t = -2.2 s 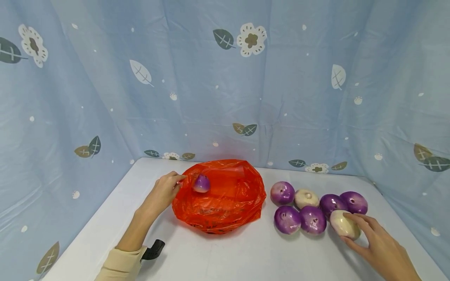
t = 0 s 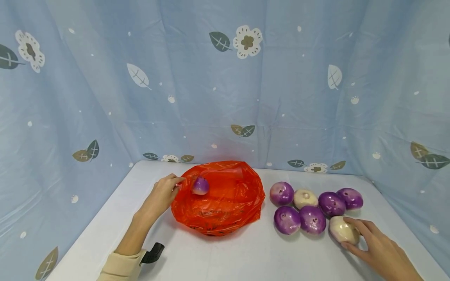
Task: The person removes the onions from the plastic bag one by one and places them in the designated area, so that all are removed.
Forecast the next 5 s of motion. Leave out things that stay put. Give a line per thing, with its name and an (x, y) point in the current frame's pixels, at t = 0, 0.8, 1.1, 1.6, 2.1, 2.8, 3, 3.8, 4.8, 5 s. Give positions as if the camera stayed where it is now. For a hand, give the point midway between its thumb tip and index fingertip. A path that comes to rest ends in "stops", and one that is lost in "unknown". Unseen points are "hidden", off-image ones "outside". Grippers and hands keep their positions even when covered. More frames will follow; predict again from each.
right hand: (346, 237) (342, 226) (330, 216) (306, 206) (286, 206) (261, 207) (254, 208) (238, 213) (215, 206) (210, 206)

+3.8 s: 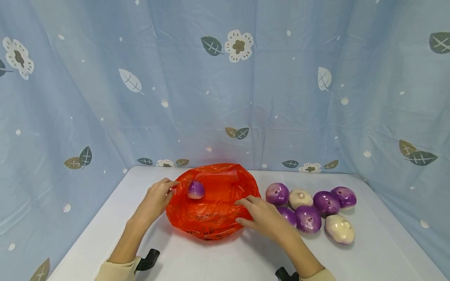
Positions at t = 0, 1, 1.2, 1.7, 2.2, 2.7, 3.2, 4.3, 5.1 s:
purple onion: (195, 190) (195, 190) (195, 190) (195, 190) (195, 190) (196, 191) (196, 193) (206, 197) (212, 200)
right hand: (234, 215) (211, 209) (206, 209) (198, 201) (194, 196) (192, 195) (191, 198) (199, 201) (205, 202)

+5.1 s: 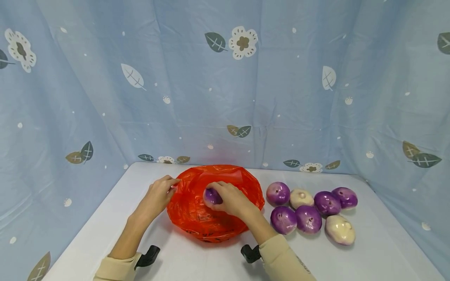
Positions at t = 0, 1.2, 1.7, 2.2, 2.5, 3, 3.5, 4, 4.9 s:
purple onion: (213, 197) (238, 190) (254, 189) (275, 192) (289, 192) (304, 193) (323, 194) (340, 198) (357, 211)
right hand: (206, 200) (235, 193) (251, 192) (274, 195) (288, 196) (305, 196) (324, 197) (341, 200) (358, 211)

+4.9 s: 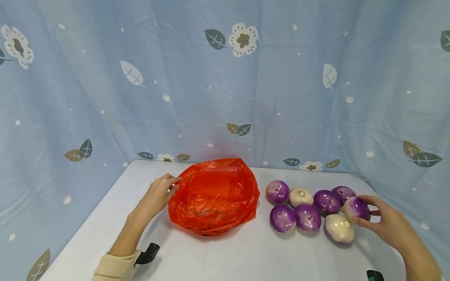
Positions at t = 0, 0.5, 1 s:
right hand: (357, 210) (362, 218) unknown

